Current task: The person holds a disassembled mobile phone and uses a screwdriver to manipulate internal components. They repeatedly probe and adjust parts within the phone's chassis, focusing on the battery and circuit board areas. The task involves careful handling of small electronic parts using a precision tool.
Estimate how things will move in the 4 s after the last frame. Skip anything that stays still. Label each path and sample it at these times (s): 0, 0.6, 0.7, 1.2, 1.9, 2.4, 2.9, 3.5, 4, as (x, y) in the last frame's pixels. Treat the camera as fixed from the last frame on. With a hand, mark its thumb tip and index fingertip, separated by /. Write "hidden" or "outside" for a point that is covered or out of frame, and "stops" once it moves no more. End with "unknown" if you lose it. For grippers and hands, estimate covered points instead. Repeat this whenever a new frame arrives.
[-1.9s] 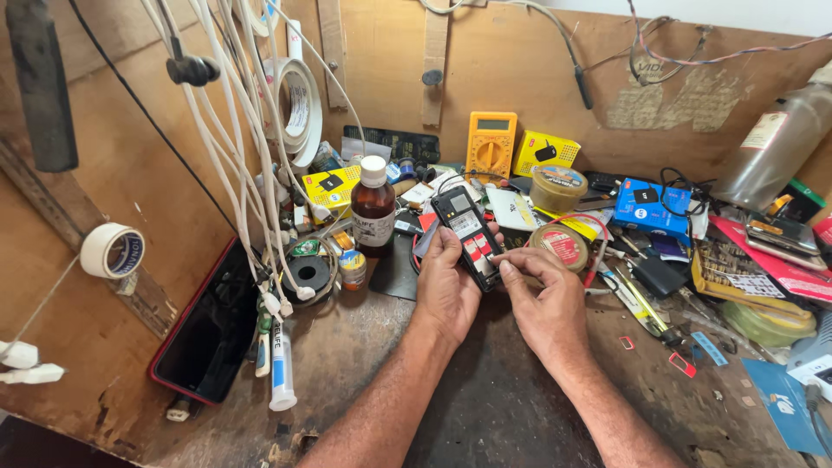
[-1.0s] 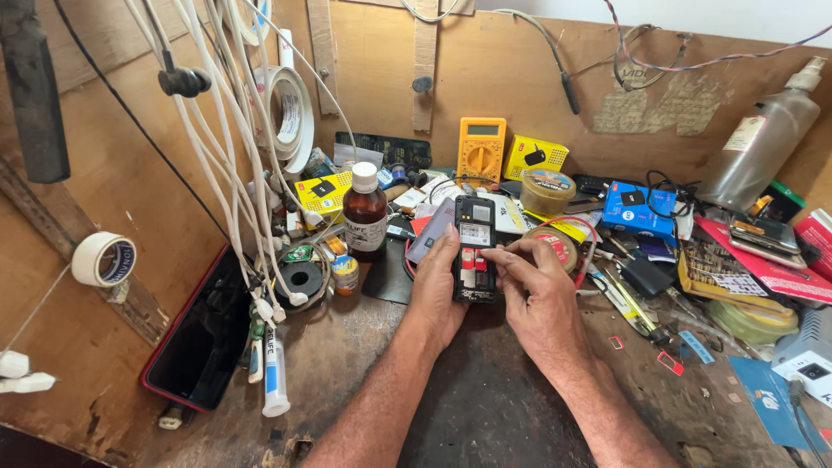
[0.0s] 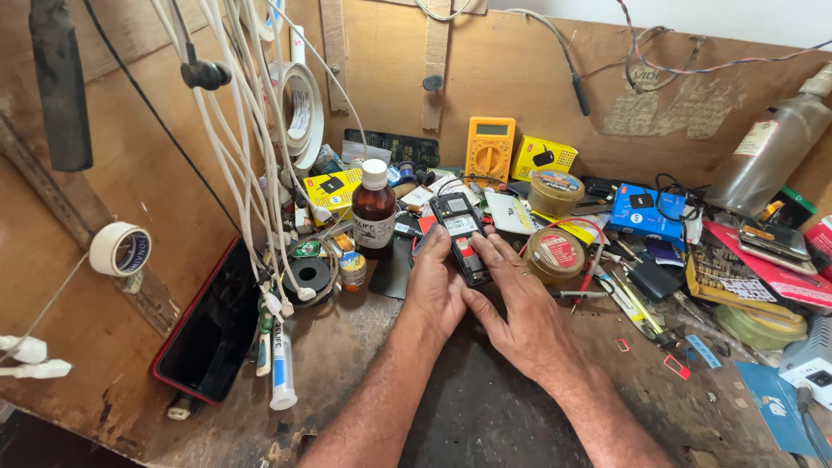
black keypad phone with open back: (464, 238) (466, 240) (471, 240) (496, 231) (548, 217) (502, 231) (483, 235) (487, 237) (478, 233)
red SIM card: (484, 253) (475, 244) (481, 244) (464, 283) hidden hidden (443, 238) stops
red SIM card: (464, 246) (463, 249) (468, 249) (495, 243) (544, 230) (497, 237) (480, 252) (483, 258) (478, 252)
left hand: (438, 227)/(459, 218) (435, 231)/(462, 217) (442, 236)/(467, 222) (459, 238)/(491, 236) (468, 214)/(470, 202) (465, 214)/(504, 208) (462, 228)/(487, 219) (465, 228)/(488, 219) (462, 228)/(479, 212)
right hand: (468, 290)/(481, 236) (512, 260)/(514, 250) (506, 259)/(503, 257) (529, 250)/(518, 249) (579, 240)/(558, 247) (538, 251)/(518, 258) (497, 262)/(487, 241) (497, 258)/(488, 244) (476, 282)/(484, 240)

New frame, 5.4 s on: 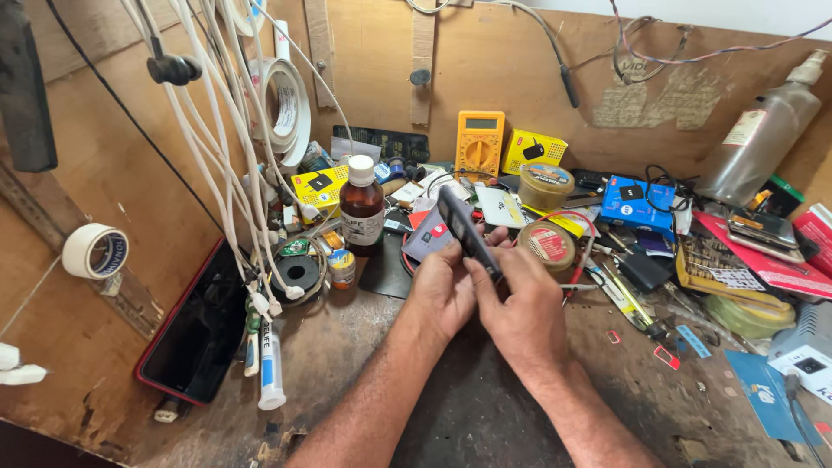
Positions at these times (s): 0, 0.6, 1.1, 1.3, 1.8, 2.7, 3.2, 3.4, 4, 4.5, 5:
black keypad phone with open back: (468, 234) (535, 212) (531, 215) (507, 220) (474, 232) (477, 275) (480, 282) (482, 284) (484, 288) (479, 266) (482, 252)
yellow-green precision screwdriver: (633, 298) (633, 298) (633, 298) (633, 298) (633, 298) (635, 295) (663, 246) (628, 219) (541, 209) (566, 225) (533, 224)
left hand: (457, 238)/(482, 230) (458, 217)/(448, 209) (456, 187)/(462, 180) (457, 187)/(473, 193) (437, 206)/(463, 204) (461, 235)/(489, 242) (481, 244)/(484, 235) (485, 247)/(487, 229) (492, 253)/(496, 237) (451, 231)/(493, 235) (452, 227)/(490, 219)
right hand: (471, 265)/(486, 256) (547, 235)/(544, 236) (544, 238)/(541, 238) (533, 238)/(518, 245) (532, 243)/(523, 249) (644, 331)/(658, 320) (684, 245)/(688, 233) (666, 199)/(658, 196) (548, 203)/(580, 174) (592, 210)/(618, 198) (531, 219)/(574, 180)

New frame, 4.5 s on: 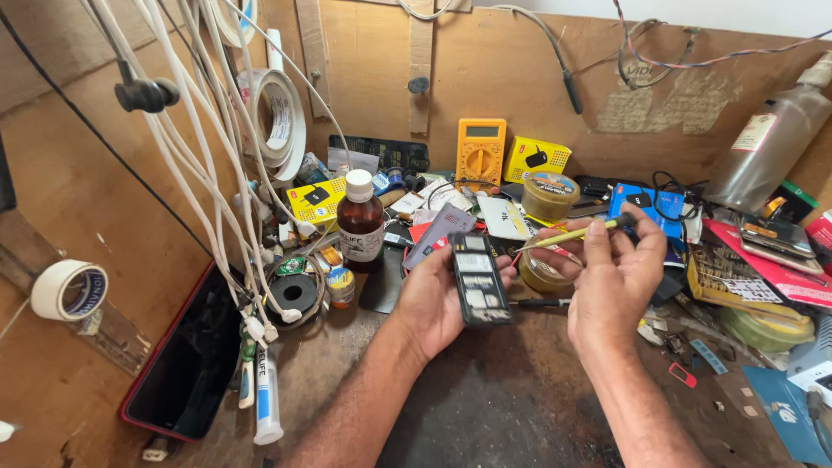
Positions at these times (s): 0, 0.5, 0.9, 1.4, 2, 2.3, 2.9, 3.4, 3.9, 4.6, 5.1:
yellow-green precision screwdriver: (569, 237) (535, 239) (517, 244) (545, 237) (522, 243) (522, 241) (524, 240) (527, 235) (524, 244) stops
left hand: (449, 243)/(492, 246) (450, 240)/(489, 231) (450, 239)/(491, 233) (451, 244)/(485, 237) (450, 247)/(483, 241) (458, 251)/(484, 245) (452, 250)/(483, 250) (456, 251)/(484, 247) stops
right hand: (596, 221)/(623, 206) (532, 233)/(576, 191) (516, 244)/(556, 200) (550, 231)/(590, 196) (513, 243)/(543, 204) (508, 246)/(538, 197) (525, 237)/(551, 190) (515, 237)/(545, 190) (524, 224)/(545, 189) (517, 229)/(541, 190) (533, 223)/(545, 191)

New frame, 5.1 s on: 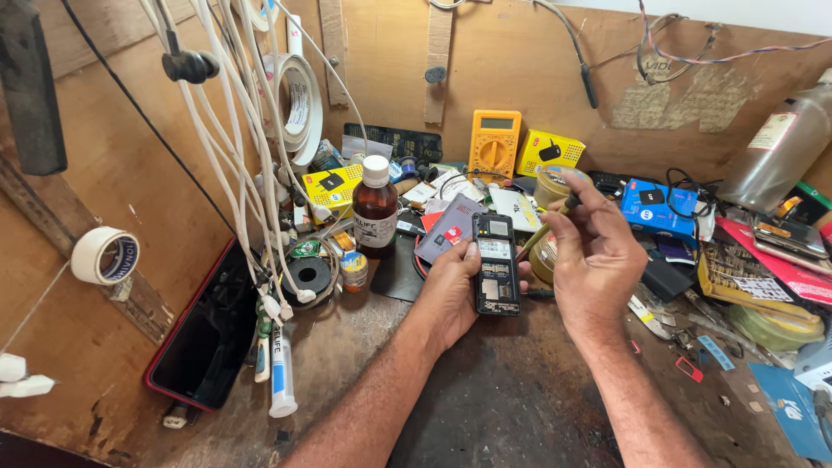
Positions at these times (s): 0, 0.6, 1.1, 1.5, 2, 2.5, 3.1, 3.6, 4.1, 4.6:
yellow-green precision screwdriver: (543, 230) (540, 232) (557, 225) (557, 226) (530, 227) (521, 231) (509, 227) stops
left hand: (475, 240)/(503, 238) (475, 240)/(502, 236) (477, 243)/(504, 238) (501, 277)/(511, 243) (506, 282)/(517, 244) (501, 283)/(511, 245) stops
right hand: (549, 211)/(563, 180) (543, 215)/(571, 175) (562, 219)/(607, 168) (556, 219)/(598, 178) (525, 229)/(559, 185) (511, 233)/(543, 190) (490, 239)/(523, 185) (505, 232)/(524, 185) (494, 235)/(520, 188) (485, 242)/(522, 191)

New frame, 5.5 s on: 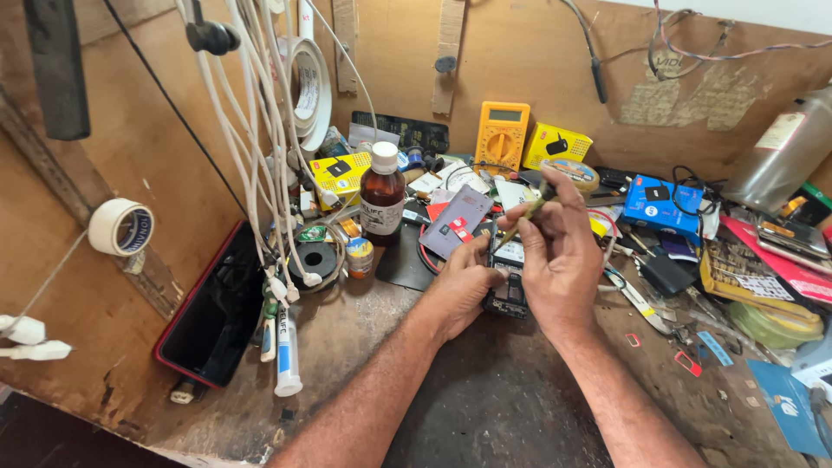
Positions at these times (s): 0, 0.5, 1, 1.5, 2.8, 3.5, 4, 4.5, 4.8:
black keypad phone with open back: (507, 266) (510, 271) (512, 268) (512, 267) (503, 243) (504, 249) (505, 242) (506, 255) (501, 259)
yellow-green precision screwdriver: (521, 222) (525, 223) (525, 226) (525, 224) (525, 246) (532, 245) (522, 247) (555, 235) (580, 230)
right hand: (517, 223)/(544, 175) (511, 218)/(545, 171) (523, 211)/(545, 173) (534, 212)/(552, 172) (492, 254)/(501, 257) (503, 244)/(509, 256) (495, 250)/(508, 255) (530, 230)/(528, 243) (574, 211)/(565, 196)

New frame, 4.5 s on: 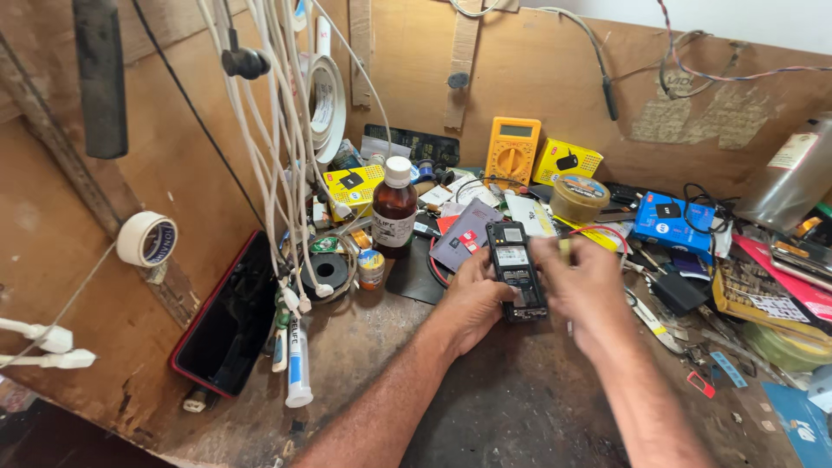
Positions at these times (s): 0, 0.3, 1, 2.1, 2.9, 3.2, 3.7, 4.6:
black keypad phone with open back: (516, 269) (511, 272) (510, 302) (509, 303) stops
yellow-green precision screwdriver: (566, 250) (591, 246) (581, 234) (549, 226) (552, 235) (560, 226) (557, 237) (563, 229)
left hand: (517, 293)/(519, 250) (516, 275)/(516, 247) (513, 262)/(506, 241) (512, 267)/(516, 245) (514, 269)/(518, 248) stops
right hand: (540, 244)/(538, 257) (585, 227)/(576, 211) (580, 229)/(632, 192) (534, 232)/(562, 186) (547, 217)/(578, 179) (548, 223)/(579, 180) (554, 214)/(579, 176) (572, 224)/(589, 188)

